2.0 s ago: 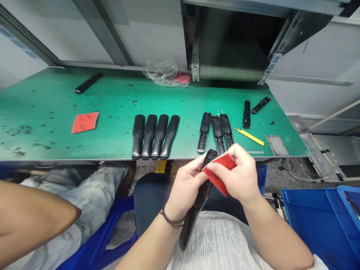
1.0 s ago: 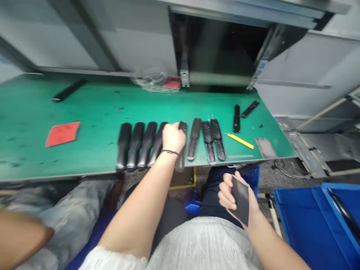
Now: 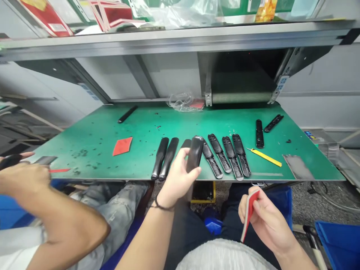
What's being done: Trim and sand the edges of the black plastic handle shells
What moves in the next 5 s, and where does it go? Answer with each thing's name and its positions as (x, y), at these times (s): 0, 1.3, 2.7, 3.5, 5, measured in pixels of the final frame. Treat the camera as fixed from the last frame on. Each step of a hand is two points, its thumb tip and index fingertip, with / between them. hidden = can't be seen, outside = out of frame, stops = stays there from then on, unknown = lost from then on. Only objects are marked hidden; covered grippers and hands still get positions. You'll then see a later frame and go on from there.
red sanding pad: (249, 213) (255, 199) (230, 216) (250, 217) (230, 247)
black plastic handle shell: (193, 159) (235, 207) hidden (212, 200) (197, 163)
left hand: (200, 166)/(196, 155) (236, 204)/(230, 212) unknown
right hand: (254, 198)/(251, 199) (245, 191)/(260, 197) (222, 203)/(238, 205) (243, 201)/(254, 203) (225, 242)/(235, 235)

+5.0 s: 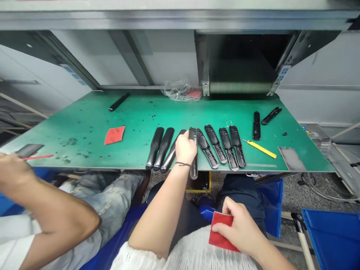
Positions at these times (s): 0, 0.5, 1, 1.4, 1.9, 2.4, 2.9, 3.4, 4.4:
red sanding pad: (223, 231) (232, 231) (229, 231) (231, 199) (226, 192) (233, 193) (231, 197) (237, 208) (211, 213)
black plastic handle shell: (173, 151) (175, 145) (173, 146) (204, 210) (203, 203) (202, 198) (187, 190) (212, 201) (199, 175)
left hand: (191, 139)/(193, 133) (182, 141)/(183, 137) (181, 145)/(177, 134) (200, 179)/(208, 185) unknown
right hand: (218, 227)/(228, 221) (228, 223)/(236, 221) (223, 222)/(232, 220) (228, 189)/(238, 188) (219, 184)/(240, 187) (224, 184)/(248, 190) (224, 191)/(246, 195) (223, 197)/(247, 195) (202, 205)/(221, 199)

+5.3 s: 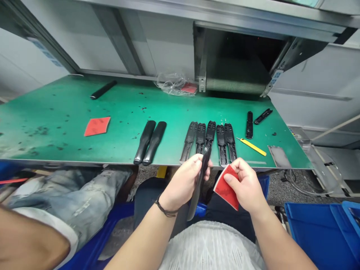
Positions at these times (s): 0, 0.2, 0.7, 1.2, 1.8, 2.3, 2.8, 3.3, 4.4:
red sanding pad: (227, 187) (224, 180) (218, 190) (196, 229) (217, 227) (224, 227) (223, 224) (226, 214) (235, 199)
black plastic handle shell: (199, 182) (203, 198) (198, 213) (191, 180) (171, 139) (175, 137) (179, 137) stops
black plastic handle shell: (155, 143) (155, 143) (155, 143) (155, 143) (155, 143) (155, 143) (157, 136) (167, 157) (206, 195)
left hand: (203, 158)/(208, 163) (218, 178)/(216, 181) (219, 176)/(216, 159) (196, 152)/(192, 142) (178, 123)/(175, 116) (183, 119)/(177, 116) (170, 132)/(164, 128) (180, 150)/(173, 138) (205, 194)/(207, 196)
right hand: (222, 173)/(232, 177) (220, 169)/(232, 171) (209, 178)/(229, 179) (186, 227)/(204, 216) (215, 224)/(222, 216) (223, 223)/(229, 218) (224, 221)/(228, 217) (219, 200)/(230, 201) (228, 215)/(238, 195)

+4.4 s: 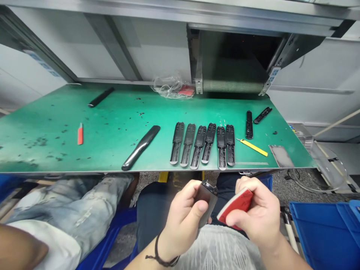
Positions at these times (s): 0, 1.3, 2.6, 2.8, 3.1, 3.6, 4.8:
red sanding pad: (236, 208) (233, 198) (227, 188) (222, 194) (210, 216) (218, 222) (222, 183)
black plastic handle shell: (205, 204) (187, 202) (206, 221) (210, 225) (197, 206) (171, 178) (194, 225)
left hand: (204, 203)/(206, 204) (210, 206)/(217, 211) unknown
right hand: (228, 227)/(239, 203) (221, 196)/(238, 203) (216, 182)/(229, 180) (209, 188)/(223, 184) (196, 214)/(214, 205) (211, 225)/(220, 215) (213, 171)/(227, 171)

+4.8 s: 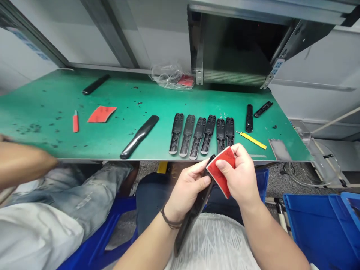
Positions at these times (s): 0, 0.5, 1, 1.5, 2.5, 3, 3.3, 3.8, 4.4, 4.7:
red sanding pad: (222, 170) (193, 209) (213, 203) (224, 206) (224, 187) (231, 182) (234, 186) (235, 190) (236, 182) (224, 177)
black plastic handle shell: (194, 206) (188, 177) (157, 135) hidden hidden hidden hidden hidden hidden hidden
black plastic handle shell: (139, 137) (139, 137) (139, 137) (141, 129) (205, 203) (188, 189) (186, 185) (195, 194) (208, 209) (209, 214)
left hand: (216, 176)/(216, 161) (196, 148)/(195, 139) (155, 119)/(157, 111) (152, 127)/(148, 123) (210, 199)/(214, 195) (216, 187)/(211, 193) (212, 186)/(208, 192) (219, 194)/(210, 196) (208, 169)/(211, 192) (212, 169)/(212, 190)
right hand: (214, 158)/(227, 159) (181, 205)/(200, 198) (208, 202)/(219, 199) (219, 203)/(228, 201) (208, 188)/(230, 190) (217, 177)/(233, 185) (218, 182)/(236, 188) (219, 187)/(238, 191) (226, 176)/(235, 176) (208, 173)/(224, 171)

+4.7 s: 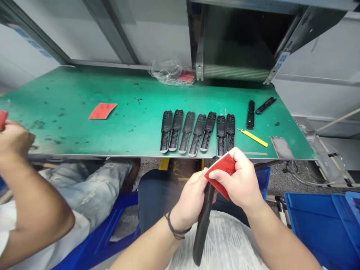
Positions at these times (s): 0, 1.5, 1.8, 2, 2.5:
red sanding pad: (220, 175) (218, 164) (204, 180) (194, 195) (220, 166)
black plastic handle shell: (205, 211) (192, 201) (189, 189) (188, 178) hidden
left hand: (209, 167)/(210, 188) (210, 168)/(209, 150) (203, 153)/(200, 140) (194, 144)/(192, 135) unknown
right hand: (205, 170)/(222, 169) (209, 152)/(222, 157) (191, 171)/(211, 173) (183, 186)/(201, 186) (215, 160)/(220, 161)

